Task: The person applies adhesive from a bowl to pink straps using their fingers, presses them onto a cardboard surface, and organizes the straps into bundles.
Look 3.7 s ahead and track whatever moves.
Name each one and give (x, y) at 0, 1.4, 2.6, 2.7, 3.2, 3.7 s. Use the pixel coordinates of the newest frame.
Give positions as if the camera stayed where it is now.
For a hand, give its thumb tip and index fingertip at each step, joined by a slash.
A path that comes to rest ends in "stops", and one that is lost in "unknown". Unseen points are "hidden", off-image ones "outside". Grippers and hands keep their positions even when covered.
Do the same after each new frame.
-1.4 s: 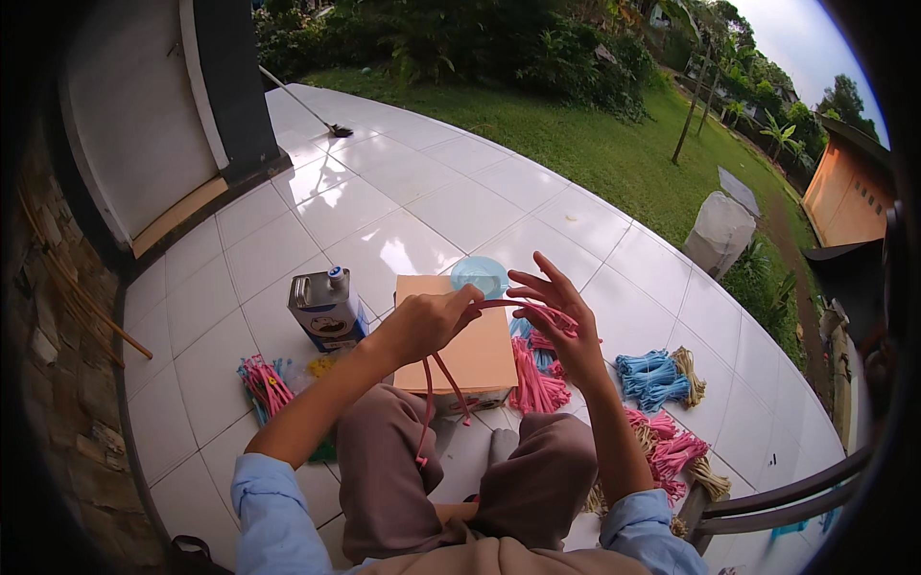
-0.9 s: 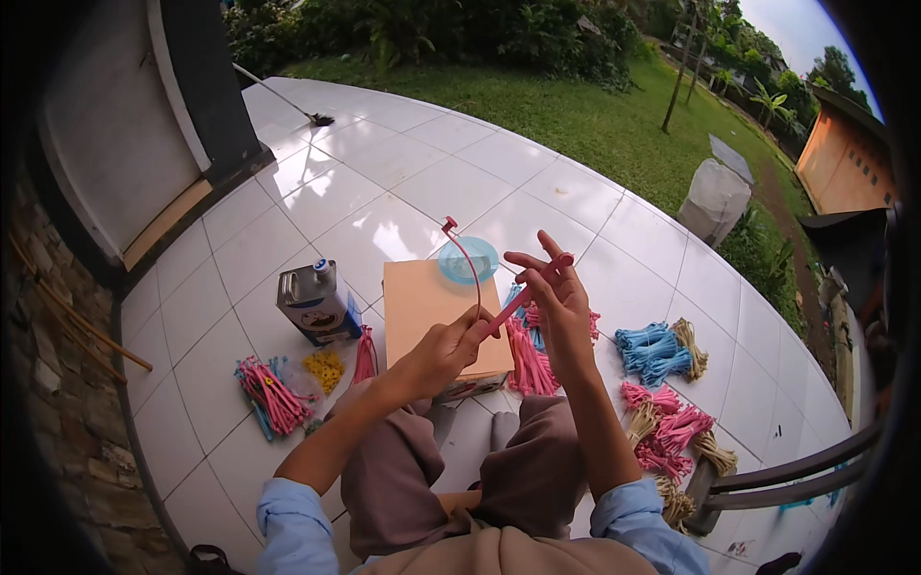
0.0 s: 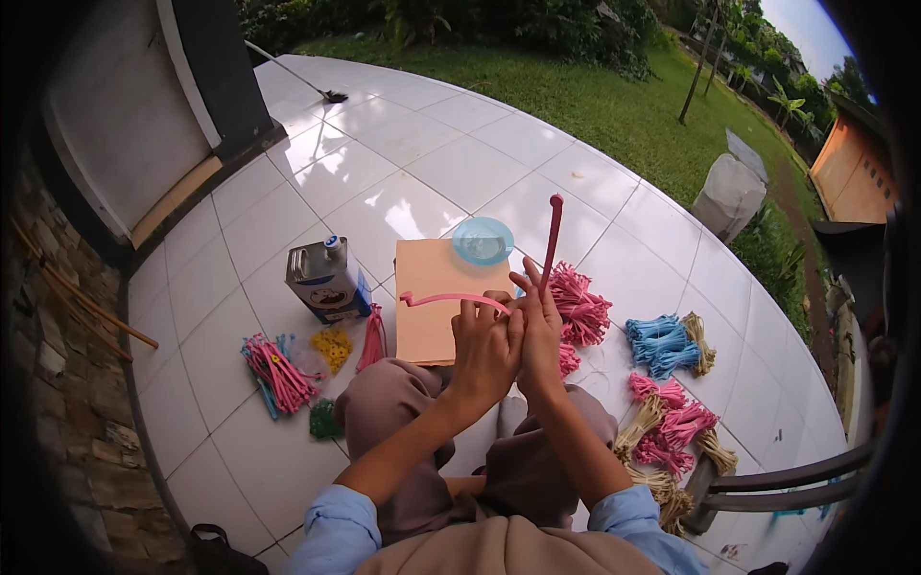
pink sandal strap: (518, 309) (514, 283) (507, 292) stops
left hand: (523, 317)/(517, 304) (480, 297)/(484, 286) (474, 299)/(480, 292) stops
right hand: (536, 284)/(530, 260) (525, 297)/(517, 252) (518, 315)/(507, 290) (520, 315)/(500, 291) (522, 311)/(504, 282) (506, 288)/(490, 242)

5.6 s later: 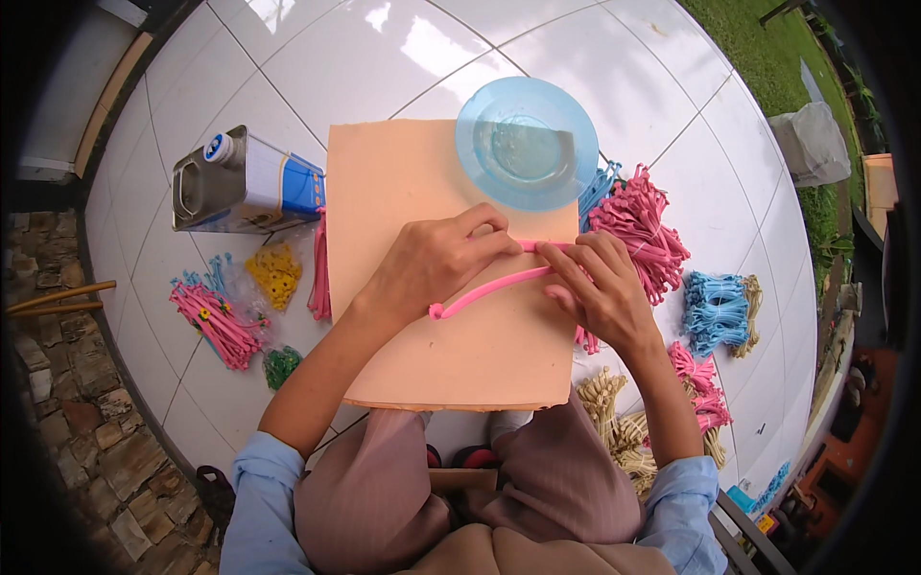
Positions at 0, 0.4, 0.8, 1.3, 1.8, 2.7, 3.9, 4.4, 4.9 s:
pink sandal strap: (535, 259) (535, 257) (574, 288) (690, 414) hidden (325, 256) hidden hidden hidden
pink sandal strap: hidden hidden hidden hidden hidden hidden hidden (636, 298) (730, 462)
right hand: (549, 285)/(548, 244) (556, 281)/(552, 242) (596, 302)/(625, 290) (718, 389)/(800, 374) unknown

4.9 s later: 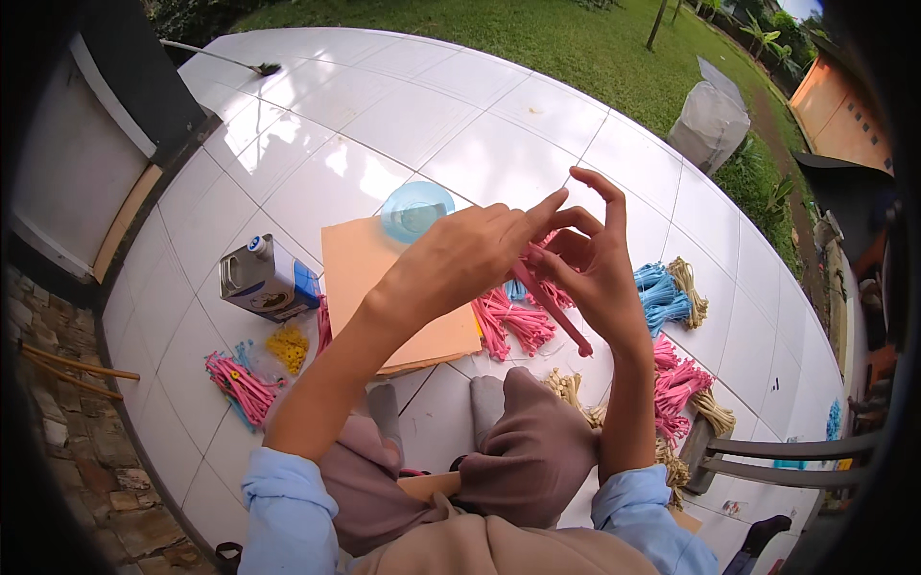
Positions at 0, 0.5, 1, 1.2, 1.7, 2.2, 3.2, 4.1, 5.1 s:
pink sandal strap: (535, 285) (440, 293) (467, 251) (478, 250) (455, 272) (497, 287) (499, 311) (472, 302) (450, 251)
left hand: (514, 255)/(552, 205) (402, 307)/(401, 303) (434, 270)/(436, 280) (446, 275)/(433, 286) (432, 264)/(404, 172) (394, 310)/(368, 243) (388, 334)/(334, 291) (417, 303)/(423, 282) (384, 289)/(405, 266)
right hand: (541, 255)/(574, 180) (509, 259)/(569, 172) (443, 262)/(441, 227) (473, 251)/(463, 216) (502, 287)/(485, 235) (512, 286)/(500, 256) (513, 311)/(507, 288) (497, 315)/(487, 282) (474, 256)/(472, 221)

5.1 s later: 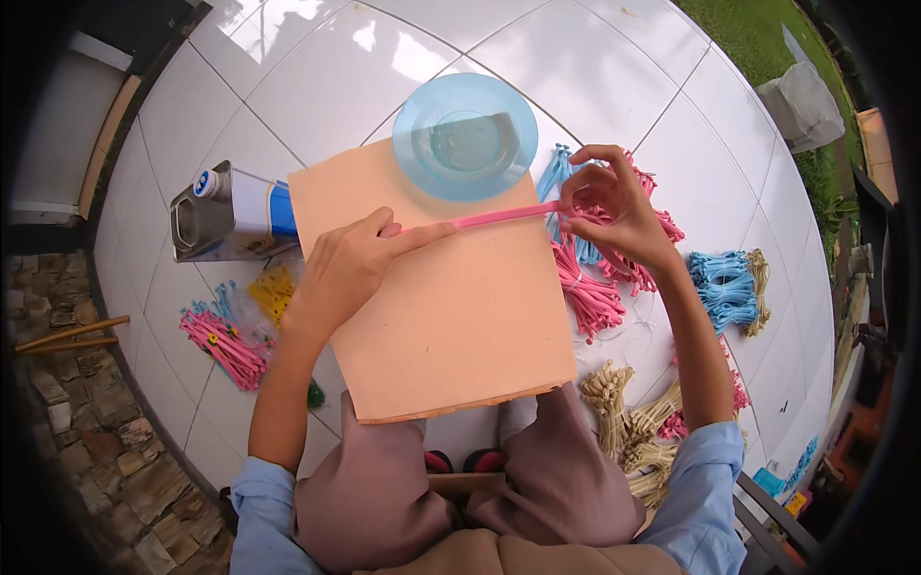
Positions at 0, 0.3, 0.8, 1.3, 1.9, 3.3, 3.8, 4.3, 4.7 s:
pink sandal strap: (525, 211) (516, 222) (517, 229) (518, 230) (500, 231) (625, 294) outside (468, 418) (424, 410)
left hand: (404, 260)/(442, 225) (388, 266)/(427, 233) (385, 272)/(434, 247) (435, 266)/(464, 241) (436, 263)/(487, 233) (416, 283)/(431, 259) (389, 562)/outside (425, 439)/(482, 500) (351, 381)/(322, 417)
right hand: (564, 228)/(568, 164) (553, 235)/(562, 171) (551, 251)/(568, 186) (547, 251)/(547, 211) (556, 256)/(511, 225) (664, 290)/(673, 229) outside/(691, 8) (409, 377)/(506, 160) (496, 432)/(508, 179)

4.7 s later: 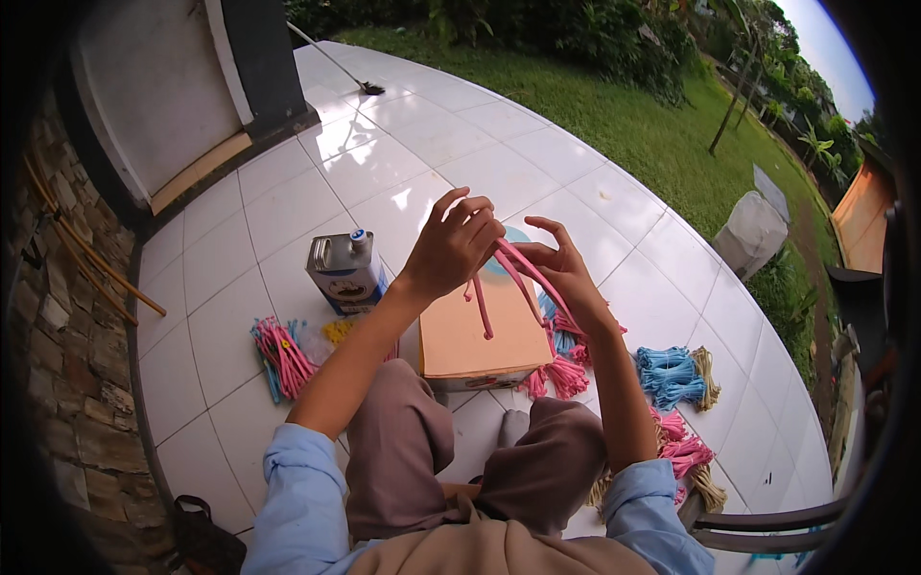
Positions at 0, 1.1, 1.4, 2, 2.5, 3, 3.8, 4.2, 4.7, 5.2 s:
pink sandal strap: (509, 262) (519, 242) (552, 270) (550, 299) (530, 304) stops
left hand: (499, 247)/(501, 239) (485, 221)/(498, 228) (486, 223)/(493, 227) (487, 298)/(488, 295) (463, 316)/(488, 307) (460, 317)/(485, 309) (489, 319)/(512, 306) stops
right hand: (525, 265)/(528, 222) (543, 271)/(543, 237) (586, 264)/(574, 250) (572, 301)/(576, 256) (542, 303)/(543, 267) (540, 298)/(542, 266) (538, 294)/(541, 265) (537, 290)/(548, 267) (538, 292)/(552, 268) (533, 285)/(542, 254)

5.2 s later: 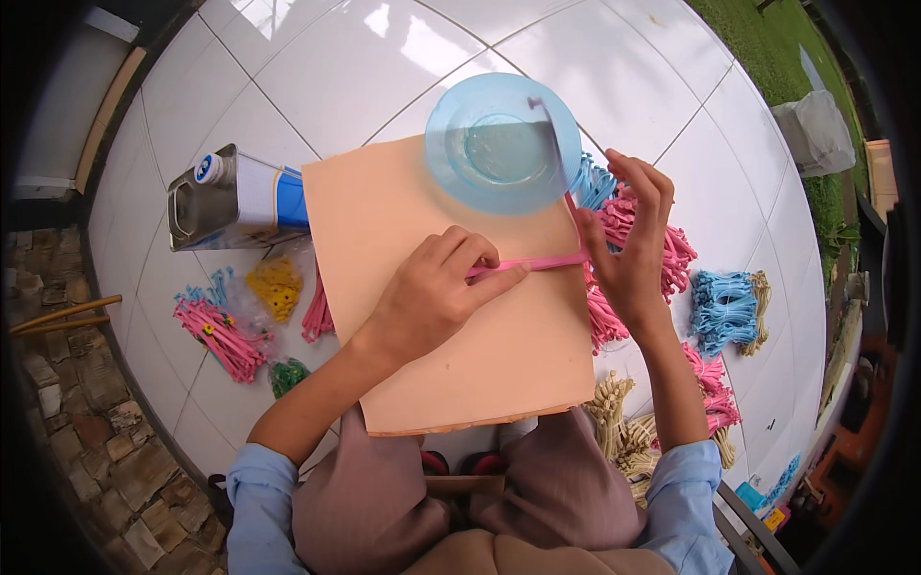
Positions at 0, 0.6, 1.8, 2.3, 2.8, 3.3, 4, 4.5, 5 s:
right hand: (570, 218)/(600, 157) (495, 230)/(490, 138) (565, 283)/(555, 264) (569, 278)/(561, 257) (510, 212)/(504, 143) (481, 214)/(481, 137) (492, 215)/(495, 164) (576, 278)/(575, 253) (566, 286)/(555, 266)

